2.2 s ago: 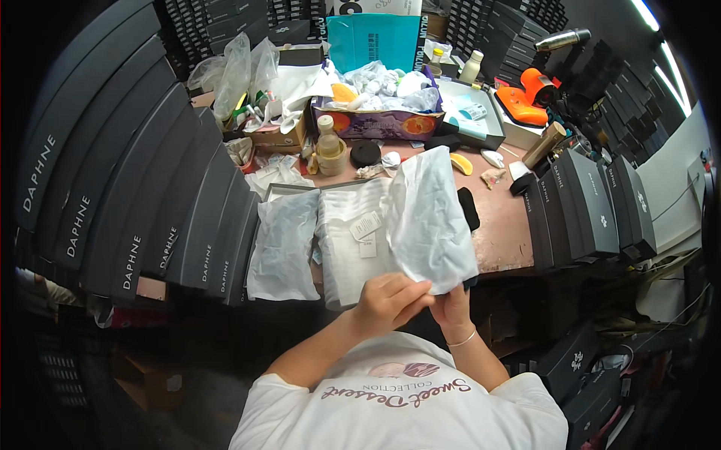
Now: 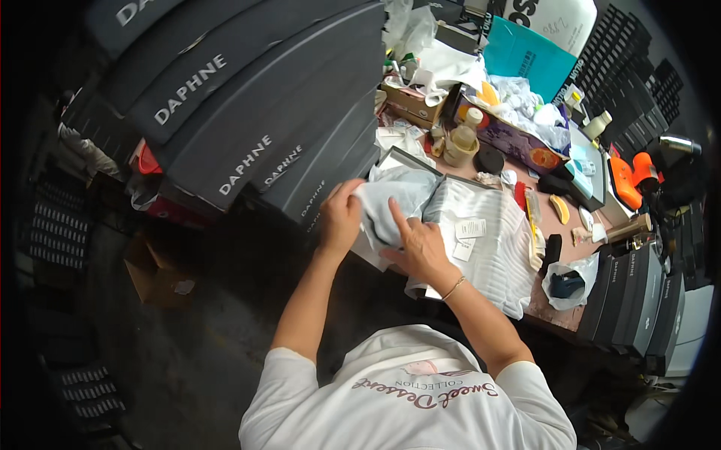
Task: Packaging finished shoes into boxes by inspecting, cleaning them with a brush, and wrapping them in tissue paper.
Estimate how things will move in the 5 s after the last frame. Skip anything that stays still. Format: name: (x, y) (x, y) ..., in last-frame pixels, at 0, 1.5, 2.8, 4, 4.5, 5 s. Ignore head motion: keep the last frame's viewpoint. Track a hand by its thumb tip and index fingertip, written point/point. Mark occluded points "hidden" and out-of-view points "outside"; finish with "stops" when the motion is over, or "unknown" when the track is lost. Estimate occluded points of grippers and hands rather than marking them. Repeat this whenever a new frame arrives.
dark shoe in white bag: (569, 282) (569, 282) (569, 282) (569, 282) (593, 273) (429, 224)
dark shoe in white bag: (393, 205) (533, 260) (440, 243) (444, 241) (472, 250) (472, 250)
left hand: (353, 192)/(360, 179) (464, 254)/(442, 206) (397, 278)/(405, 294) (455, 279)/(453, 246) (491, 244)/(495, 232) (429, 277)/(437, 236)
right hand: (385, 256)/(392, 202) (501, 291)/(485, 281) (441, 267)/(452, 266) (571, 286)/(585, 273) (617, 269)/(618, 255) (489, 334)/(485, 300)

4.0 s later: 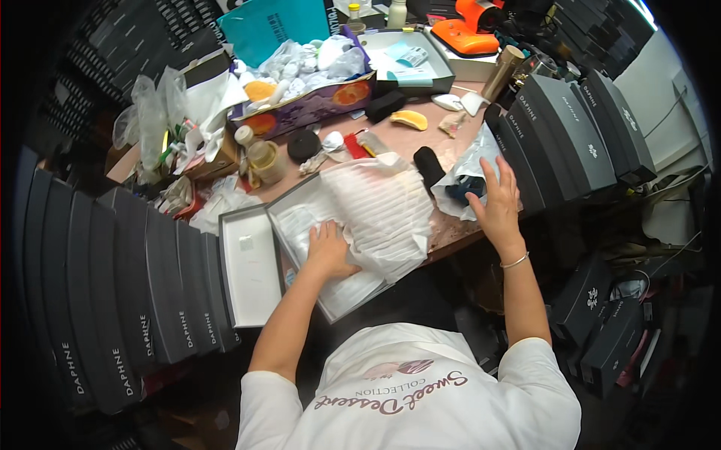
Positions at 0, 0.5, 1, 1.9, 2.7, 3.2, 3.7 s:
dark shoe in white bag: (467, 180) (484, 163) (275, 268) (327, 240) (328, 246) hidden hidden
white striped tissue paper: (381, 214) (381, 214) (381, 214) (381, 214) (370, 201) (320, 240) (291, 234)
dark gray shoebox lid: (250, 265) (250, 265) (250, 265) (250, 265) (250, 265) (241, 253) (345, 230)
left hand: (358, 271)/(336, 243) (343, 232)/(343, 215) (311, 309)/(285, 275) (342, 233)/(322, 219) (309, 253)/(298, 241) (263, 287)/(259, 286) (320, 276)/(312, 267)
right hand: (471, 193)/(475, 169) (510, 137)/(499, 124) (382, 338)/(351, 313) (416, 272)/(413, 274) (370, 224)/(368, 194) (329, 286)/(299, 240) (371, 231)/(377, 204)

